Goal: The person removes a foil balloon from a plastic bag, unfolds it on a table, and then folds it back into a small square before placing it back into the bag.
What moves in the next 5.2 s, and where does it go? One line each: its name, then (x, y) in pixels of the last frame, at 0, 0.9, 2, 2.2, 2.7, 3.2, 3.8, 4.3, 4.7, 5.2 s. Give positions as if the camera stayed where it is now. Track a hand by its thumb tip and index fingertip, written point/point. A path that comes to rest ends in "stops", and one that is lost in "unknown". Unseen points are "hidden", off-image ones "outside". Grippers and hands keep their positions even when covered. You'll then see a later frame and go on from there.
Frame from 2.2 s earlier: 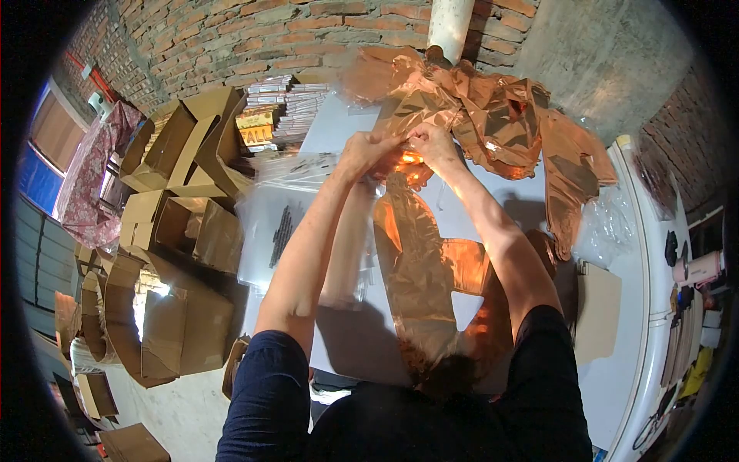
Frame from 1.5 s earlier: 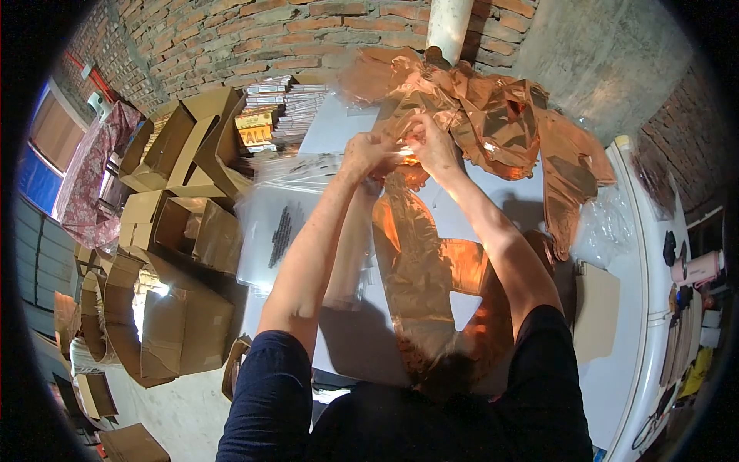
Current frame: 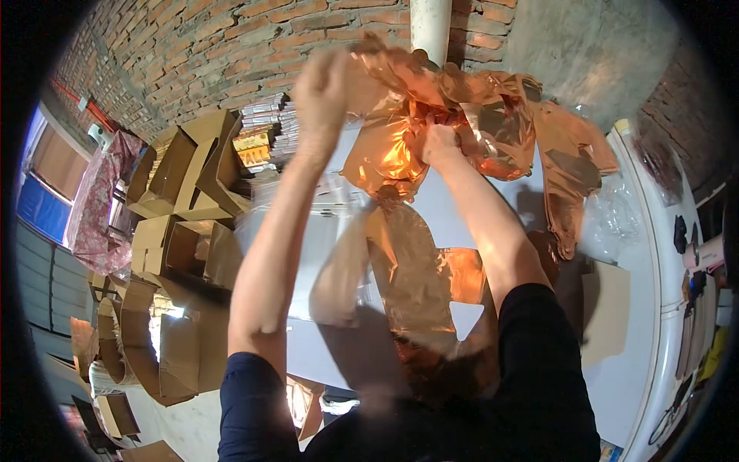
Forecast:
copper foil balloon: (387, 133) (356, 159) (479, 303) (474, 308) (472, 316) (465, 314) (468, 315) (471, 313) (474, 306) (465, 312)
right hand: (407, 136)/(409, 115) (377, 204)/(391, 238) (513, 207)/(519, 205) (483, 218)/(487, 216) (499, 207)/(495, 195) (481, 355)/(476, 332) (477, 368)/(467, 350) (488, 364)/(480, 342) (485, 364)/(477, 342) (489, 299)/(494, 279)

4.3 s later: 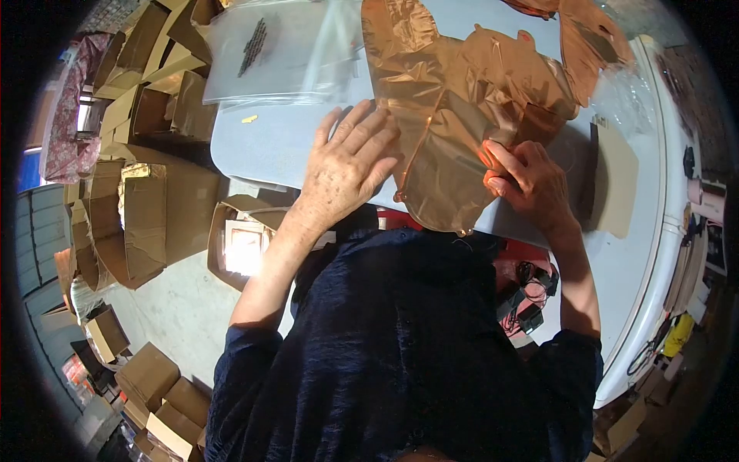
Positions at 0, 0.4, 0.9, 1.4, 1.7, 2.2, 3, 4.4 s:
copper foil balloon: (473, 127) (477, 120) (465, 127) (463, 117) (459, 117) (459, 118) (463, 114) (499, 119)
left hand: (392, 160)/(393, 128) (415, 166)/(429, 130) (418, 168)/(431, 132) (414, 168)/(425, 133) (406, 170)/(417, 136) (422, 176)/(436, 134) (428, 178)/(436, 137) (567, 40)/(571, 46)
right hand: (496, 181)/(491, 145) (493, 179)/(488, 142) (500, 105)/(508, 82) (525, 69)/(528, 54) (555, 83)/(558, 63) (515, 147)/(525, 129) (553, 120)/(561, 114) (570, 66)/(571, 70)

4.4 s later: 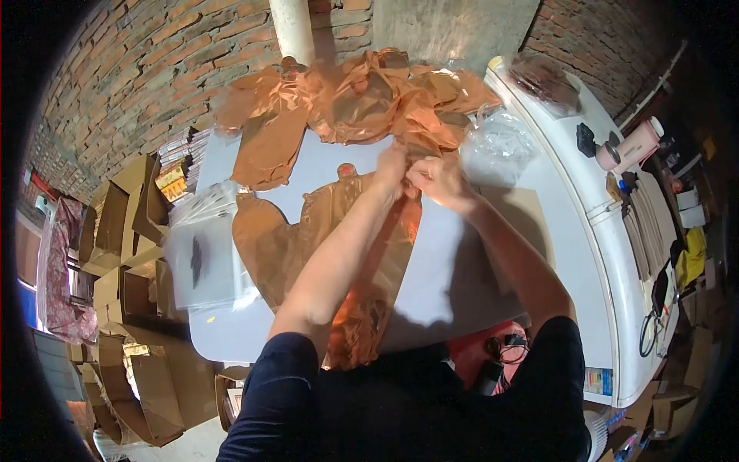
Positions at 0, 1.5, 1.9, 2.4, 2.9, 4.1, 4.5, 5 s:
copper foil balloon: (430, 125) (281, 308) (309, 306) (369, 271) (359, 275) (369, 275) stops
left hand: (409, 146)/(417, 146) (276, 308)/(269, 292) (226, 360)/(236, 366) (321, 367)/(333, 373) (321, 361)/(330, 382) (312, 366)/(323, 373) (318, 366)/(320, 367) (320, 368)/(305, 354)
right hand: (412, 176)/(418, 176) (300, 295)/(290, 276) (354, 231)/(351, 221) (334, 168)/(346, 166) (308, 196)/(318, 185) stops

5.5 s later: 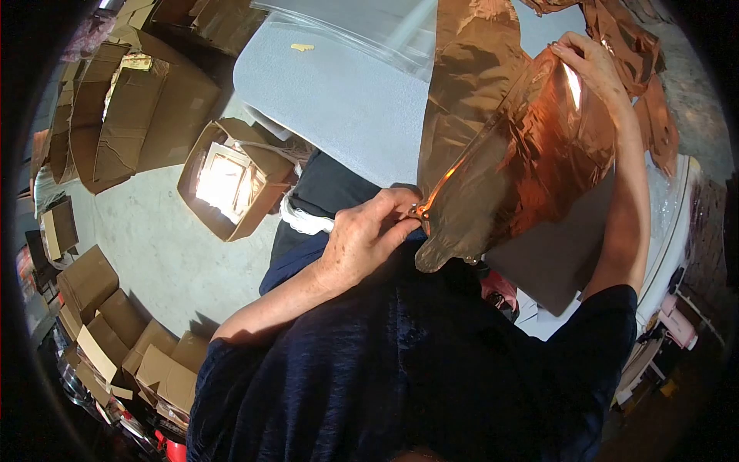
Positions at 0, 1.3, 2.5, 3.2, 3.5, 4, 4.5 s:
copper foil balloon: (517, 164) (523, 167) (524, 167) (525, 164) (534, 164) (526, 159) (520, 161)
right hand: (555, 47)/(564, 54) (473, 254)/(476, 234) (458, 259)/(460, 253) (462, 250)/(463, 240) (462, 255)/(462, 242) (518, 163)/(547, 134) (520, 154)/(548, 123)

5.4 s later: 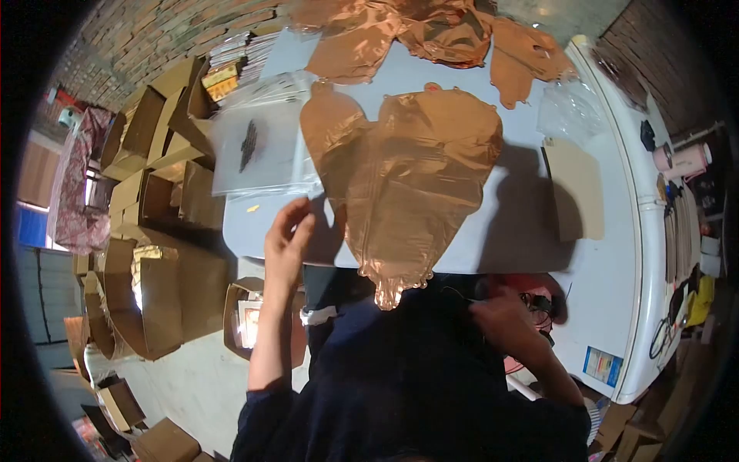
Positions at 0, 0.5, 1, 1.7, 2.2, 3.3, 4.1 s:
large copper foil balloon with long arms: (338, 150) (337, 152) (338, 146) (358, 127) (409, 129) (418, 135) (425, 138)
copper foil balloon: (418, 185) (414, 203) (413, 195) (412, 197) (414, 224) stops
left hand: (311, 219)/(305, 202) (309, 196)/(305, 185) (327, 180)/(326, 174) (362, 151)/(352, 135) (393, 156)/(393, 128) (403, 162)/(401, 126) (415, 163)/(407, 131)
right hand: (481, 316)/(470, 303) (390, 185)/(398, 141) (390, 179)/(397, 139) (390, 181)/(400, 137) (404, 184)/(404, 146) (394, 176)/(399, 132) (403, 182)/(405, 136)

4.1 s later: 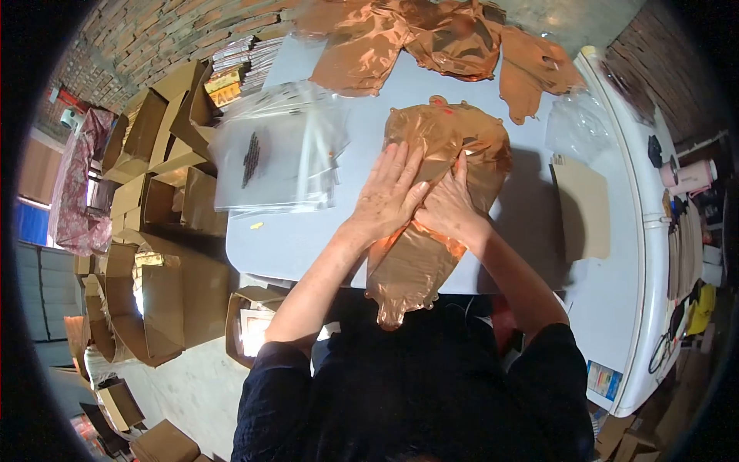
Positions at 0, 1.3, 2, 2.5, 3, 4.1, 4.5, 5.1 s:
large copper foil balloon with long arms: (433, 156) (414, 187) (422, 205) (435, 182) stops
copper foil balloon: (418, 248) (421, 233) (425, 229) (439, 218) (442, 215) (439, 219) stops
left hand: (422, 184)/(415, 149) (409, 175)/(397, 141) (428, 178)/(420, 139) (435, 189)/(423, 145) (436, 190)/(427, 148) unknown
right hand: (410, 201)/(412, 153) (417, 168)/(419, 136) (419, 168)/(420, 138) (465, 152)/(466, 126) (488, 122)/(500, 123) (459, 149)/(461, 124) (449, 143)/(454, 113) (444, 141)/(451, 112)

